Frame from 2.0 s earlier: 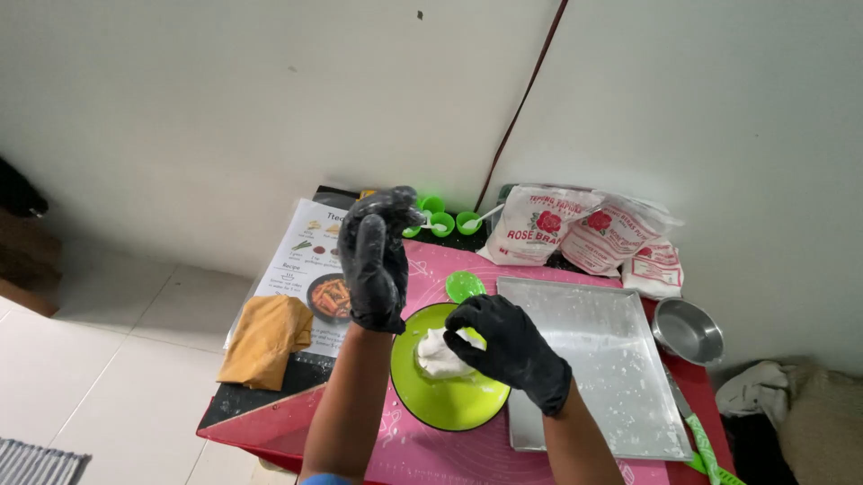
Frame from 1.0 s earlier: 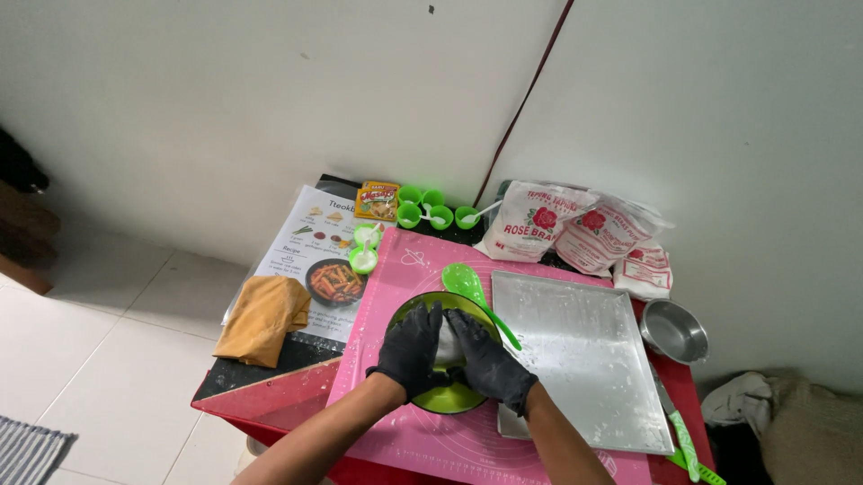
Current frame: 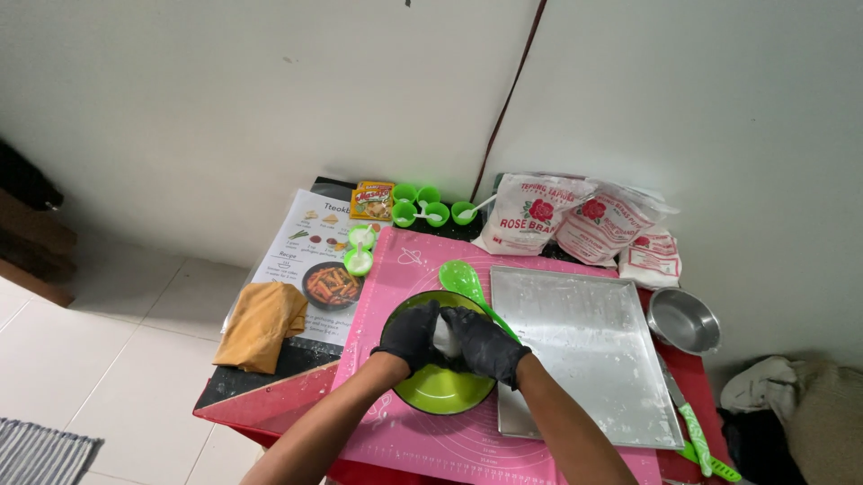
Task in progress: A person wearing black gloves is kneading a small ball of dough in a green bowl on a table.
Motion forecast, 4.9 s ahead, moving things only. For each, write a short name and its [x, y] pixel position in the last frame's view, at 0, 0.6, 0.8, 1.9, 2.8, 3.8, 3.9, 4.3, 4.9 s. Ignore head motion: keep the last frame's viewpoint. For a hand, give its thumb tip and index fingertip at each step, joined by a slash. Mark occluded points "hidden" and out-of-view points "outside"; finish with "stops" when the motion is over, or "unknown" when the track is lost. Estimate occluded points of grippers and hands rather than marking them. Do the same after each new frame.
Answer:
left hand: [447, 358]/[436, 301] [432, 370]/[439, 301] [435, 366]/[442, 303] [442, 369]/[442, 317] [441, 343]/[440, 321] [451, 338]/[450, 323] [443, 358]/[447, 304] [422, 367]/[435, 321] [427, 357]/[433, 330]
right hand: [437, 368]/[440, 309] [439, 354]/[442, 306] [438, 374]/[436, 311] [438, 359]/[438, 321] [446, 350]/[444, 324] [446, 345]/[444, 326] [449, 354]/[448, 322] [451, 364]/[443, 319] [451, 355]/[444, 324]

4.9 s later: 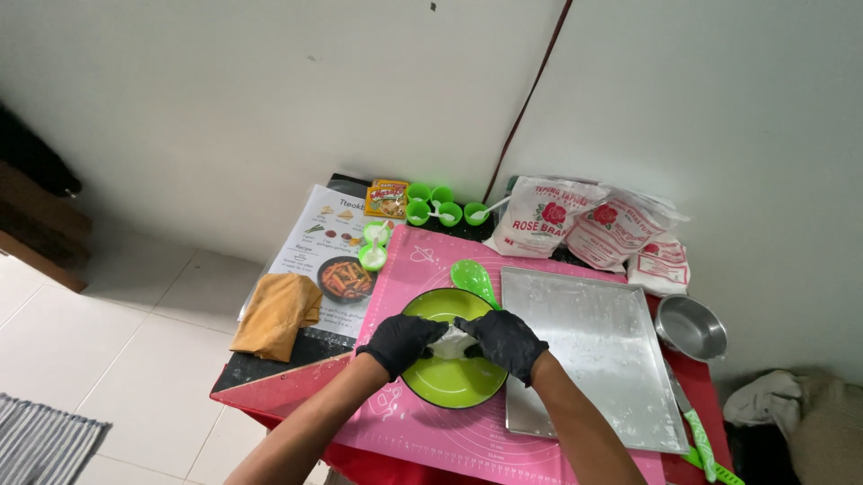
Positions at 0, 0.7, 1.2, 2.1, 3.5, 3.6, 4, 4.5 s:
left hand: [434, 354]/[441, 327] [438, 367]/[440, 329] [445, 352]/[445, 323] [442, 346]/[445, 316] [443, 336]/[442, 313] [444, 336]/[443, 314] [448, 351]/[451, 321] [446, 330]/[453, 305]

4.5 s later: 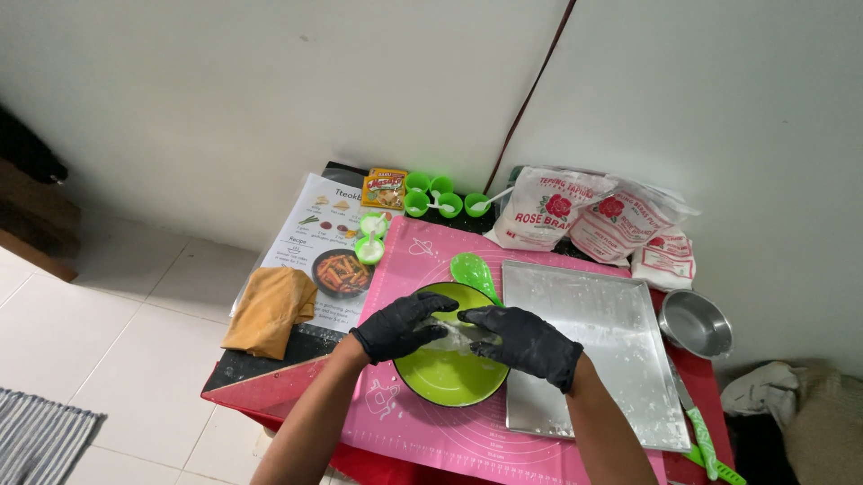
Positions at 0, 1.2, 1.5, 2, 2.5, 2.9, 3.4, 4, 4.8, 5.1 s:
white dough ball: [453, 337] [472, 337] [472, 342] [476, 342] [461, 334] [453, 332] [447, 328] [469, 337] [466, 337] [469, 344]
left hand: [447, 329]/[454, 302] [484, 359]/[469, 322] [483, 365]/[481, 320] [498, 369]/[488, 345] [500, 352]/[487, 336] [509, 367]/[509, 350] [524, 365]/[523, 343] [497, 353]/[474, 302] [481, 363]/[474, 325] [483, 355]/[478, 312]
right hand: [469, 352]/[462, 316] [498, 304]/[488, 305] [515, 288]/[485, 290] [521, 286]/[487, 285] [516, 296]/[492, 282] [529, 300]/[511, 279] [524, 297]/[502, 284] [526, 305]/[506, 290] [512, 320]/[497, 297] [504, 323]/[491, 303]

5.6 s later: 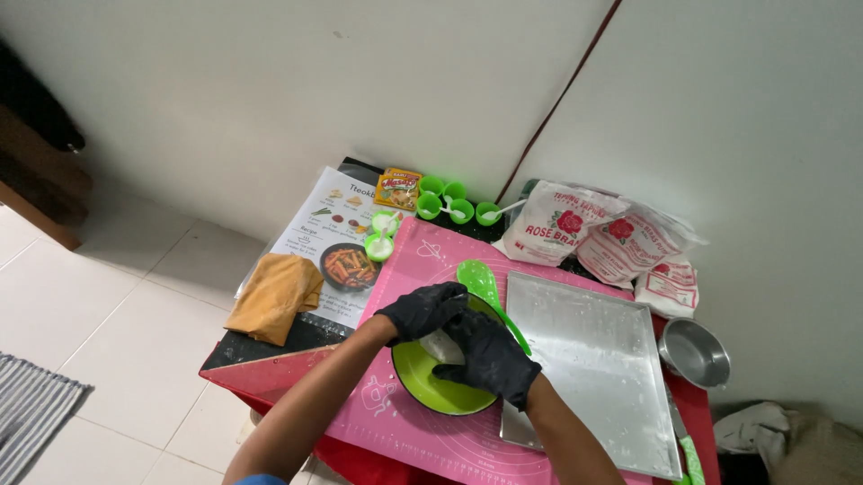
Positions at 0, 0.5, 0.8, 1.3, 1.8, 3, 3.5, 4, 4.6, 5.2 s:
white dough ball: [445, 346] [438, 346] [439, 347] [446, 352] [447, 349] [447, 339] [451, 350] [465, 345] [472, 355] [478, 358]
left hand: [464, 301]/[466, 293] [454, 282]/[459, 277] [452, 278]/[461, 279] [457, 286]/[460, 285] [456, 284]/[461, 291] [453, 270]/[466, 280] [458, 299]/[463, 293] [467, 378]/[481, 329] [489, 381]/[491, 341] [497, 372]/[494, 348]
right hand: [428, 378]/[435, 317] [431, 364]/[426, 314] [428, 368]/[419, 320] [437, 365]/[433, 329] [421, 367]/[427, 336] [423, 339]/[432, 327] [451, 344]/[452, 310] [488, 345]/[491, 335] [485, 320]/[482, 307] [497, 314]/[497, 305]

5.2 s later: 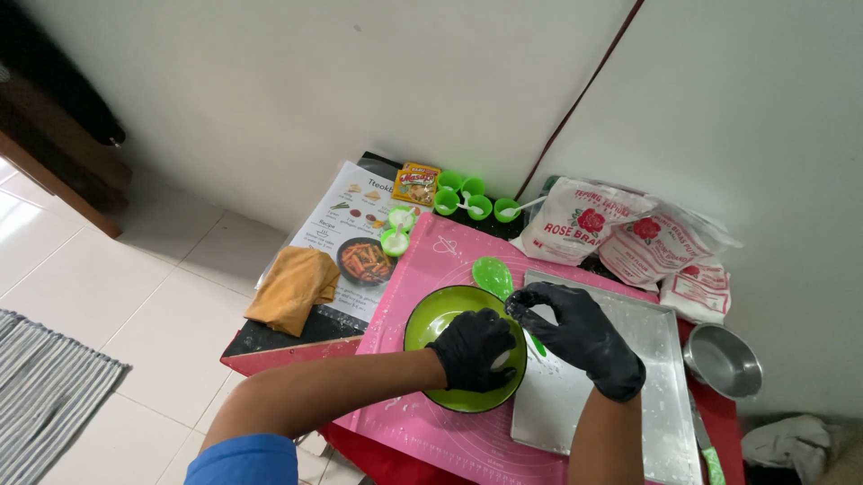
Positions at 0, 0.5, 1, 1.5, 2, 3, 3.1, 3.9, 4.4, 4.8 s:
white dough ball: [494, 356] [503, 358] [500, 350] [474, 348] [462, 343] [460, 345] [464, 340] [467, 355] [460, 356] [465, 364]
left hand: [513, 370]/[511, 346] [531, 365]/[525, 340] [521, 371]/[514, 348] [487, 280]/[495, 289] [478, 299]/[498, 290] [485, 282]/[492, 284] [482, 281]/[491, 285] [482, 283]/[486, 292] [486, 285]/[489, 281] [487, 284]/[490, 299]
right hand: [513, 313]/[514, 304] [497, 323]/[499, 311] [518, 322]/[523, 311] [470, 346]/[476, 310] [438, 353]/[452, 318] [436, 342]/[453, 311] [443, 339]/[463, 317] [445, 361]/[457, 336] [440, 351]/[446, 333] [445, 366]/[450, 355]

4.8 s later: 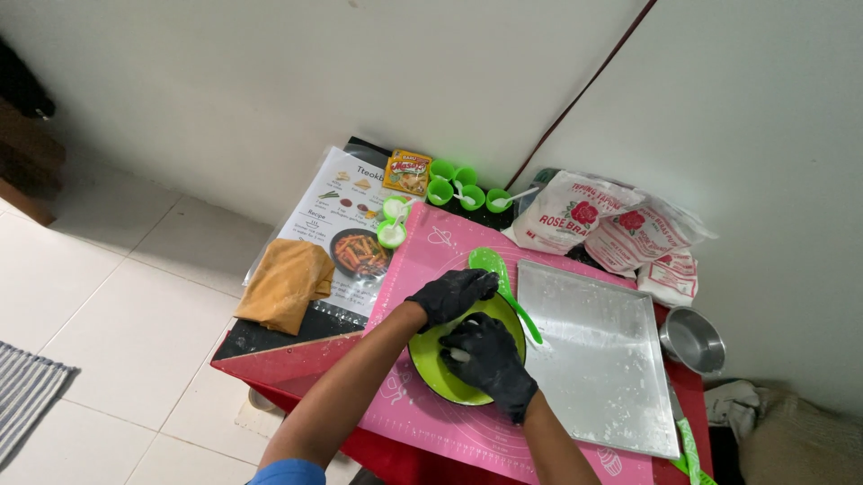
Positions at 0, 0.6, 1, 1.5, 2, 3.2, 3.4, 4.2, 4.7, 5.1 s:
white dough ball: [462, 354] [473, 358] [470, 351] [469, 355] [467, 361] [461, 369] [461, 368] [458, 369] [486, 349] [466, 349]
left hand: [493, 278]/[491, 291] [491, 275]/[490, 288] [494, 278]/[492, 277] [494, 278]/[488, 274] [493, 279]/[489, 275] [498, 282]/[495, 280] [500, 284]/[492, 276] [500, 288]/[493, 282] [499, 286]/[494, 282] [501, 274]/[507, 299]
right hand: [443, 357]/[447, 346] [442, 367]/[445, 342] [445, 348]/[460, 320] [438, 354]/[471, 313] [449, 366]/[457, 331] [443, 372]/[450, 338] [436, 375]/[451, 336] [446, 377]/[454, 341] [472, 344]/[485, 321] [441, 354]/[453, 312]

